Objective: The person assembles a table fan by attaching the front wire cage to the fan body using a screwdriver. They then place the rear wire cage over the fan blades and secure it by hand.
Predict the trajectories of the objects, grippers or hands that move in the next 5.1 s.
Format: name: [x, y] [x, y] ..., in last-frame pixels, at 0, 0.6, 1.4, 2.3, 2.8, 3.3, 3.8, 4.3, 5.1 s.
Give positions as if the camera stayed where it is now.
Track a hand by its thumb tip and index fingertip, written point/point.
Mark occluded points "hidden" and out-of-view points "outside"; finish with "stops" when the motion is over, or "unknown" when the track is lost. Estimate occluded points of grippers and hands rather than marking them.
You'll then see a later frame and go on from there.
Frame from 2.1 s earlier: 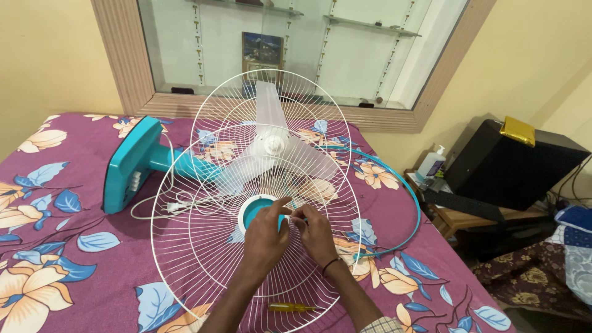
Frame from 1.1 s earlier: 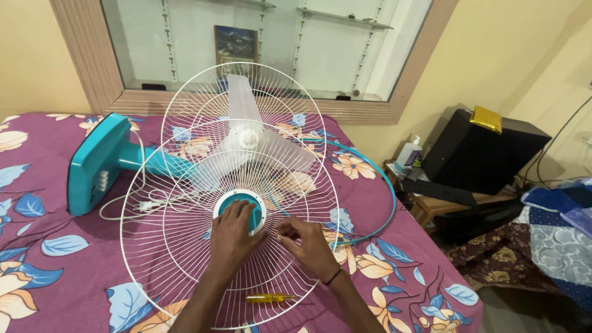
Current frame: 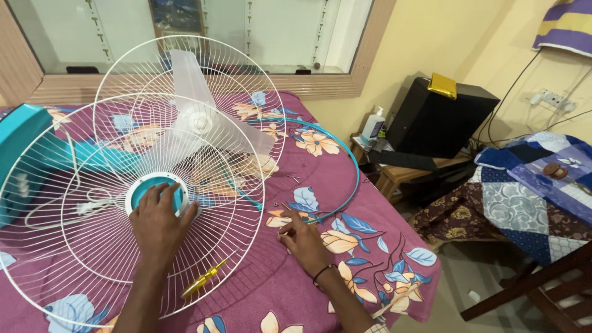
white wire fan cage with teal center cap: [153, 200] [149, 200] [149, 203] [155, 203] [166, 206] [165, 206] [164, 207] [167, 217] [158, 193]
yellow screwdriver: [204, 279] [204, 279] [167, 308] [191, 233] [211, 215] [214, 205] [232, 198] [292, 190] [255, 188]
left hand: [196, 205]/[174, 185] [193, 205]/[170, 187] [148, 196]/[139, 181] [131, 213]/[125, 197] [149, 213]/[140, 195] [154, 208]/[142, 195] [24, 219]/outside [23, 237]/[38, 230] [4, 224]/[20, 214]
right hand: [280, 237]/[283, 216] [284, 231]/[283, 216] [200, 277]/[197, 262] [207, 219]/[200, 210] [227, 200]/[223, 194] [233, 196]/[230, 187] [237, 192]/[241, 182] [285, 173]/[284, 178] [248, 181]/[246, 188]

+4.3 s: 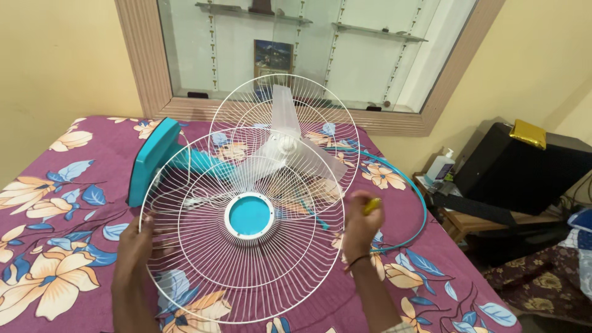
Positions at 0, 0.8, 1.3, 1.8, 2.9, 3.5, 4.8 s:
white wire fan cage with teal center cap: [248, 218] [244, 196] [248, 195] [270, 218] [272, 236] stops
yellow screwdriver: [372, 206] [331, 204] [322, 198] [366, 200] [315, 193] [291, 191] [283, 198]
left hand: [151, 215]/[158, 211] [145, 201]/[152, 197] [154, 204]/[159, 199] [178, 206]/[186, 205] [247, 198]/[243, 189] [246, 204]/[242, 192] [256, 228]/[250, 209]
right hand: [357, 194]/[355, 199] [316, 199]/[314, 204] [308, 179]/[302, 187] [364, 189]/[354, 197] [315, 187]/[309, 188] [287, 188]/[286, 188] [282, 197]/[286, 189]

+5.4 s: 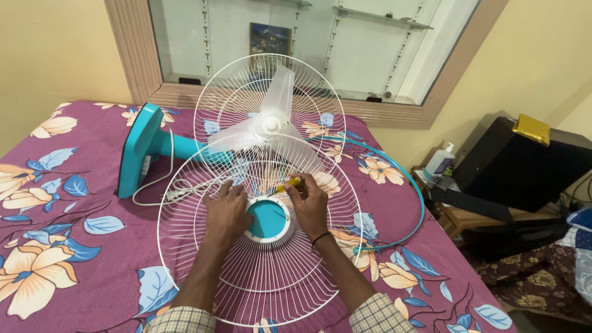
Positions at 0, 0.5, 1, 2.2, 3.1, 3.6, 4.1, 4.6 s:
white wire fan cage with teal center cap: [265, 223] [270, 212] [268, 215] [267, 215] [263, 216] stops
yellow screwdriver: [286, 186] [289, 190] [281, 182] [277, 179] [263, 184] [265, 182] [273, 175] [269, 174]
left hand: [247, 220]/[244, 201] [253, 206]/[247, 187] [267, 242]/[245, 187] [230, 198]/[234, 182] stops
right hand: [287, 186]/[290, 178] [288, 189]/[292, 181] [281, 181]/[284, 175] [275, 180]/[280, 170] [266, 187]/[263, 160] [260, 187]/[266, 162] [268, 177]/[278, 154] [266, 176]/[267, 153]

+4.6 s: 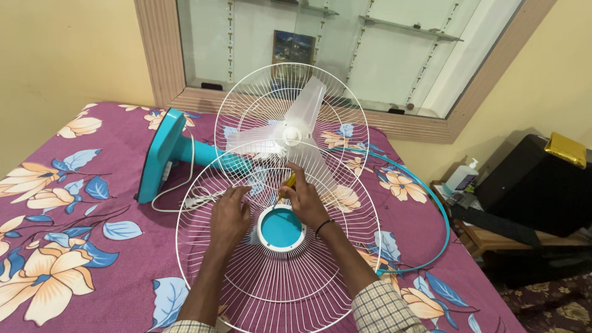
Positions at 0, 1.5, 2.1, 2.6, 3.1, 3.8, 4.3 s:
yellow screwdriver: [288, 185] [279, 186] [285, 191] [285, 189] [281, 187] [292, 190] [301, 188]
right hand: [284, 187]/[287, 164] [272, 182]/[272, 166] [280, 195]/[279, 188] [280, 184]/[286, 178] [278, 187]/[280, 174] [292, 188]/[292, 175] [296, 180]/[306, 182]

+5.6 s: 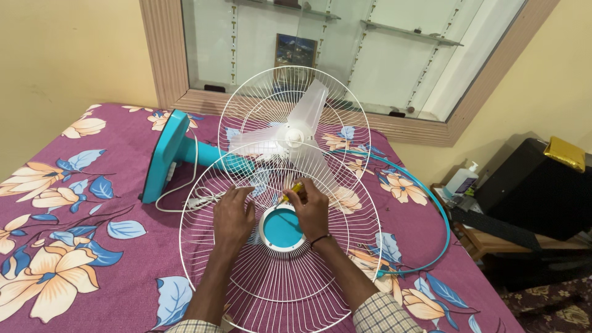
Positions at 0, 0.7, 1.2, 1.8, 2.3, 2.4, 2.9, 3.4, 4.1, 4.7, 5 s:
yellow screwdriver: [292, 191] [291, 189] [288, 190] [282, 185] [277, 194] [277, 194] [278, 198] [304, 186] [298, 198] stops
left hand: [253, 204]/[252, 189] [253, 204]/[250, 188] [252, 204]/[250, 188] [253, 204]/[250, 189] [252, 203]/[249, 189] [251, 203]/[248, 188] [250, 203]/[246, 190] [251, 203]/[248, 189] [263, 226]/[264, 210] stops
right hand: [284, 191]/[292, 183] [285, 187]/[293, 183] [278, 190]/[289, 185] [274, 185]/[284, 181] [273, 195]/[270, 183] [273, 197]/[271, 183] [277, 205]/[264, 194] [301, 183]/[309, 183] [289, 194]/[304, 200] stops

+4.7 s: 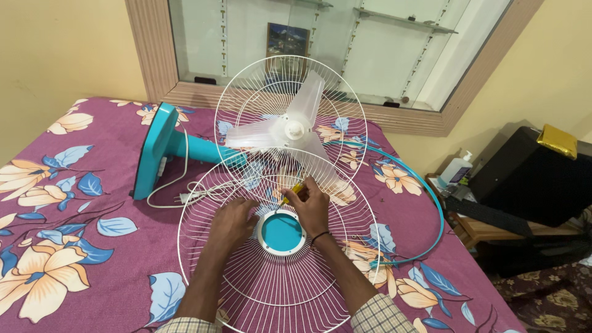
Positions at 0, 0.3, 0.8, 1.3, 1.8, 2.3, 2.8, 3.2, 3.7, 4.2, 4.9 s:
right hand: [283, 190]/[297, 194] [284, 190]/[297, 194] [282, 189]/[294, 189] [291, 186]/[297, 171] [295, 191]/[295, 189] [299, 189]/[303, 187] [293, 193]/[297, 193] [293, 193]/[296, 195] [286, 196]/[298, 175] [273, 200]/[285, 175] [276, 196]/[277, 173]

